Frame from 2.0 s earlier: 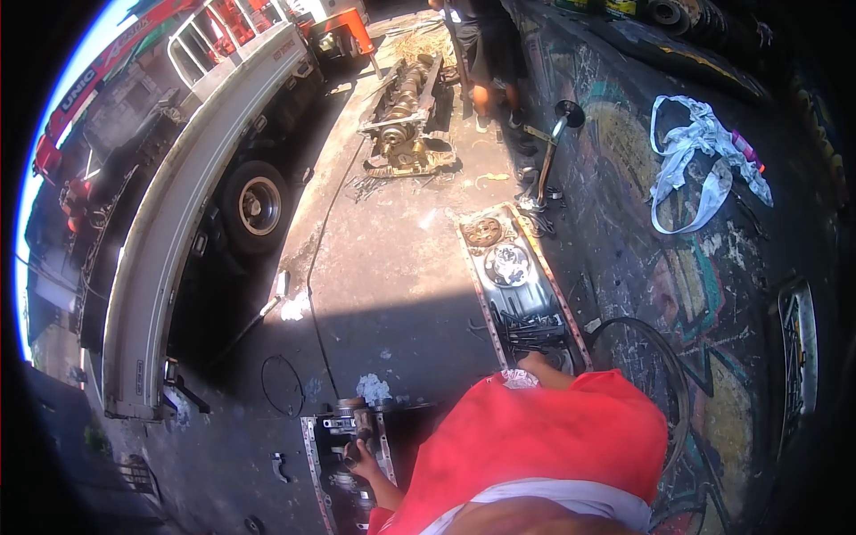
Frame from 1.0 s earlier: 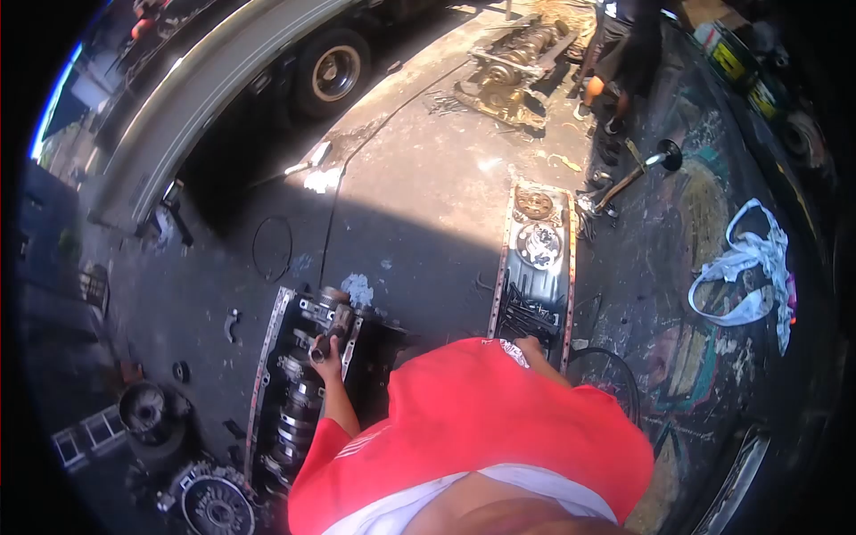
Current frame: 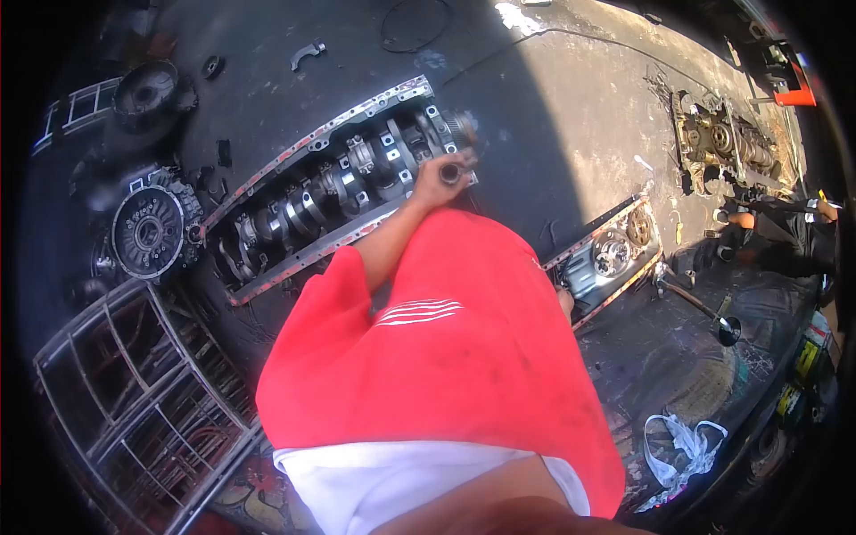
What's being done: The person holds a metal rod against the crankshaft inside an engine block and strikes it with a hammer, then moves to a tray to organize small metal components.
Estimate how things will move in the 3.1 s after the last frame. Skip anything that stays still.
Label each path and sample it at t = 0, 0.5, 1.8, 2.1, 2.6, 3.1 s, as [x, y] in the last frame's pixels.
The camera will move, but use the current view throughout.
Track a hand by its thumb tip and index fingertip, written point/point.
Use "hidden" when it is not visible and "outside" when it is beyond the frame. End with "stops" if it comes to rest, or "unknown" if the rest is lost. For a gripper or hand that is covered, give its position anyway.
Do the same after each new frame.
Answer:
short sledgehammer with metal pipe handle: [457, 166] [438, 139] [432, 146] [446, 136] [433, 136] [444, 134]
left hand: [468, 177]/[464, 165] [447, 140]/[443, 143] [445, 151]/[438, 151] [458, 140]/[451, 141] [448, 142]/[441, 142] [457, 134]/[449, 134]
right hand: [554, 287]/[554, 288] [544, 312]/[544, 314] [499, 337]/[498, 340] [494, 344]/[493, 346] [499, 338]/[497, 339] [490, 335]/[488, 339]

